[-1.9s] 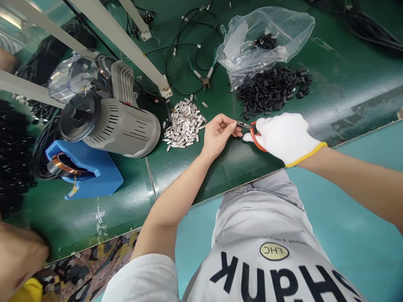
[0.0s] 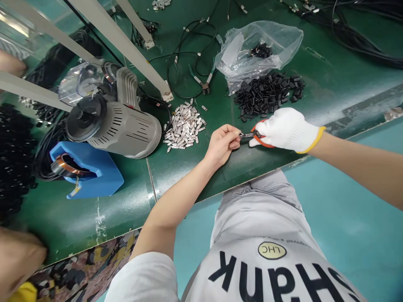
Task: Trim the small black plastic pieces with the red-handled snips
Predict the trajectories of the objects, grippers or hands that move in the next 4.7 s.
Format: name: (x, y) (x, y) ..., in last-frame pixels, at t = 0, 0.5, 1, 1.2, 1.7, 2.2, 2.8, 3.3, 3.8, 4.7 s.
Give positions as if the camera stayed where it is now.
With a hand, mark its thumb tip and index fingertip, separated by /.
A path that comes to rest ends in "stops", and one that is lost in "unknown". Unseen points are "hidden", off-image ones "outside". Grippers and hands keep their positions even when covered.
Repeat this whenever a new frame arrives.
small black plastic piece: (242, 135) (239, 132) (237, 131) (236, 130) (236, 131) (236, 130) (239, 127) (242, 130) (245, 132) (244, 135)
left hand: (243, 128)/(237, 134) (242, 126)/(234, 132) (236, 126)/(227, 134) (235, 126)/(227, 135) (235, 127)/(227, 135) (234, 126)/(227, 134) (241, 128)/(235, 127) (236, 131)/(239, 130) (238, 135)/(242, 135) (235, 135)/(243, 134)
right hand: (252, 143)/(269, 132) (259, 139)/(274, 127) (250, 141)/(265, 129) (248, 138)/(262, 129) (249, 135)/(262, 128) (249, 133)/(263, 127) (248, 139)/(268, 135) (252, 145)/(271, 140) (256, 148)/(274, 142) (252, 146)/(270, 140)

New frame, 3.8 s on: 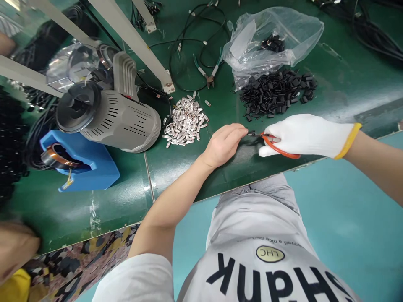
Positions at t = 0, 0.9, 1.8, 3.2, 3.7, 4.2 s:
red-handled snips: (265, 138) (264, 139) (268, 132) (262, 136) (283, 121) (317, 101)
small black plastic piece: (251, 133) (248, 137) (245, 131) (245, 136) (241, 135) (241, 135)
left hand: (244, 137)/(247, 136) (240, 136)/(248, 136) (240, 131)/(241, 132) (244, 131)/(238, 136) (220, 121)/(221, 124) (217, 112)/(216, 104)
right hand: (261, 151)/(280, 145) (258, 149)/(277, 143) (254, 139)/(280, 143) (257, 139)/(274, 137) (268, 123)/(282, 130) (299, 101)/(299, 107)

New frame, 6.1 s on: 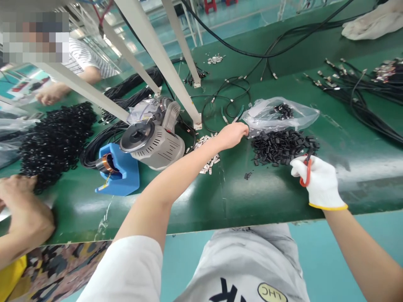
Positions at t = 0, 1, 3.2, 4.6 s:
red-handled snips: hidden (308, 166) (328, 161) hidden
left hand: (242, 132)/(245, 136) (255, 182)/(246, 149) (283, 109)/(288, 111) (239, 158)/(240, 158)

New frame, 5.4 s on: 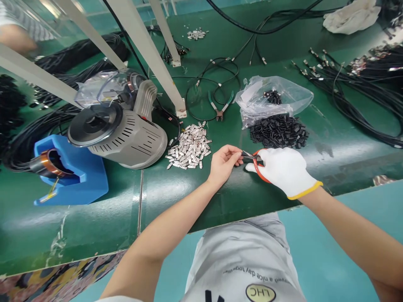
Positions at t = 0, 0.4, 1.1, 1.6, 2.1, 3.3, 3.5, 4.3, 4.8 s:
right hand: (250, 165)/(265, 160) (249, 166)/(266, 163) (244, 168)/(262, 167) (245, 168)/(262, 169) (243, 168)/(261, 168) (247, 170)/(263, 167) (247, 171)/(263, 168) (247, 170)/(264, 166) (243, 172)/(261, 165)

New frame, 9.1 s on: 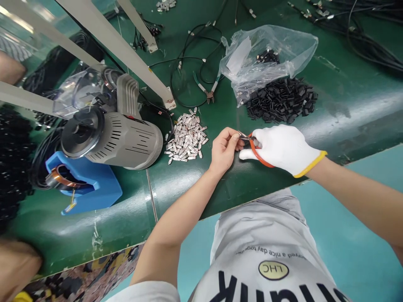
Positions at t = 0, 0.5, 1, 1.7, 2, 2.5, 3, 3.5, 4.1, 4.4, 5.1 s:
red-handled snips: (253, 144) (250, 144) (257, 144) (265, 137) (257, 143) (261, 138) (258, 139) (264, 134) (252, 141) stops
left hand: (241, 133)/(241, 139) (241, 134)/(241, 139) (244, 134)/(241, 136) (249, 138)/(242, 140) (249, 139)/(244, 137) (245, 136)/(243, 135) (247, 136)/(244, 135) (243, 132)/(241, 132) (241, 134)/(241, 133) stops
right hand: (242, 153)/(261, 145) (239, 149)/(259, 145) (249, 151)/(266, 142) (257, 139)/(261, 134) (259, 143)/(266, 143) (253, 143)/(256, 138) (250, 142)/(252, 137) (254, 139)/(259, 133) (245, 149)/(259, 140) (244, 148)/(263, 141) (243, 148)/(263, 142)

